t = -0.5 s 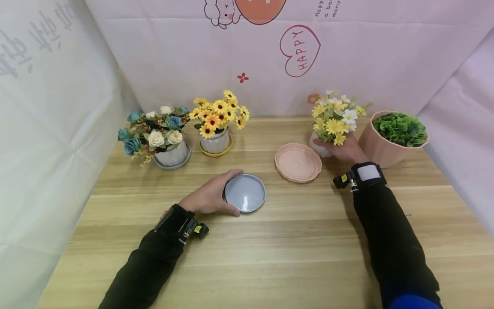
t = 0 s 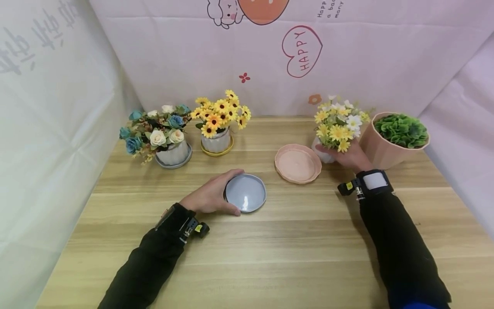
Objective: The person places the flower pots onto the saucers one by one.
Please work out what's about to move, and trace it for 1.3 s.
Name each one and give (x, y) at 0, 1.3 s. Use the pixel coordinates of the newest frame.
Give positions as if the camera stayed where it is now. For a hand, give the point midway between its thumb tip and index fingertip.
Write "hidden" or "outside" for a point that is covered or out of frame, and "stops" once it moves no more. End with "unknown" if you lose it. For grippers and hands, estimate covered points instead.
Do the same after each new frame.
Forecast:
white pot of yellow and white daisies: (337, 130) (343, 147)
right hand: (327, 133) (332, 151)

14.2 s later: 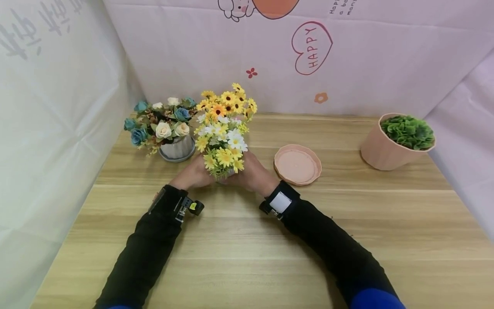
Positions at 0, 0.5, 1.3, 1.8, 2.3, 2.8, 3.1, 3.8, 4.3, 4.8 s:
gray-blue saucer: hidden (222, 178) (218, 172) (215, 167) (213, 164) (215, 163) (216, 163) stops
white pot of yellow and white daisies: (222, 149) (220, 146) (216, 139) (214, 134) stops
right hand: (224, 162) (224, 160) (220, 153) (218, 148) (216, 146) (216, 146) (217, 147) (256, 146) (333, 121) (381, 127)

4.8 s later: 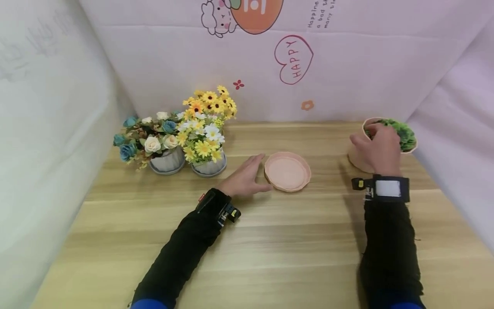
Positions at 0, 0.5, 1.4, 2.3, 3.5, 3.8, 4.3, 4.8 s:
pink saucer: (287, 171) (289, 170) (286, 171) (280, 174) (265, 182) (261, 186) (257, 189) (257, 189)
pink pot with green plant: (384, 144) (383, 144) (378, 142) (361, 142) (333, 142) (326, 144) (313, 146) (306, 149)
left hand: (274, 170) (286, 169) (283, 170) (277, 173) (263, 181) (258, 185) (253, 188) (253, 189)
right hand: (364, 131) (365, 140) (361, 140) (344, 141) (318, 149) (311, 150) (298, 155) (294, 161)

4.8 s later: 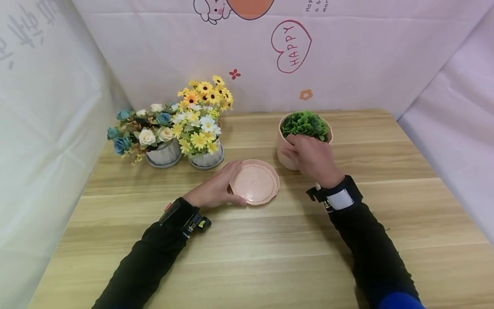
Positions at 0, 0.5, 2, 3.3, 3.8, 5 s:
pink saucer: (254, 182) (254, 182) (253, 197) (251, 200) (256, 200) (256, 200)
pink pot with green plant: (304, 140) (302, 142) (260, 161) (258, 166) stops
left hand: (251, 181) (251, 181) (251, 179) (251, 176) (248, 164) (253, 163)
right hand: (292, 152) (293, 151) (258, 181) (252, 192) (270, 162) (271, 168)

